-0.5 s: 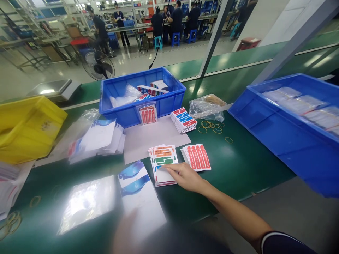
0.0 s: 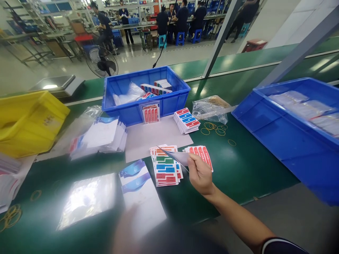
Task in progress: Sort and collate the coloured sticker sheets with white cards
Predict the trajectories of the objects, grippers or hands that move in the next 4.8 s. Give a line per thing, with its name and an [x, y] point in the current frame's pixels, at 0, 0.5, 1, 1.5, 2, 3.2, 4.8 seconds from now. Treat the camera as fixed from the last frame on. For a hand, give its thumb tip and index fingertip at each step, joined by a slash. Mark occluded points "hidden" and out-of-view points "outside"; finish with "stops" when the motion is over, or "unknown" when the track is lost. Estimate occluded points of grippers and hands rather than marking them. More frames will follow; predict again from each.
white card with blue header: [144, 204] [147, 210] [143, 206] [142, 206] [142, 202] [146, 204] hidden
multicoloured sticker sheet: [176, 157] [139, 194] [152, 195] [148, 218] [150, 217] [152, 224] hidden
left hand: [138, 204]/[135, 194] [142, 203]/[146, 191] [138, 198]/[140, 193] [150, 207]/[158, 206] [150, 207]/[155, 208] [151, 206]/[161, 204] unknown
right hand: [190, 160]/[183, 154] [163, 207]/[150, 205] [187, 182]/[179, 186] [156, 190]/[146, 183] [156, 193]/[147, 188] [153, 199]/[149, 196] [197, 154]/[195, 145]

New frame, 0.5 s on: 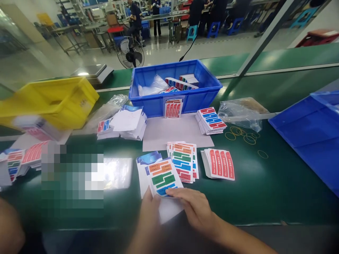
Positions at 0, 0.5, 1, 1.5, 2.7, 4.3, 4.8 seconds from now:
white card with blue header: [163, 199] [160, 194] [160, 194] [161, 190] [164, 193] hidden hidden
multicoloured sticker sheet: [164, 181] [180, 185] [170, 204] [173, 206] [175, 212] hidden hidden
left hand: [160, 191]/[161, 181] [156, 186]/[156, 182] [167, 197]/[174, 198] [167, 196]/[170, 199] [168, 195]/[176, 197] unknown
right hand: [181, 200]/[169, 194] [211, 183]/[201, 185] [176, 182]/[168, 173] [175, 186]/[169, 178] [173, 190]/[169, 186] [221, 158]/[219, 148] [224, 158]/[224, 151]

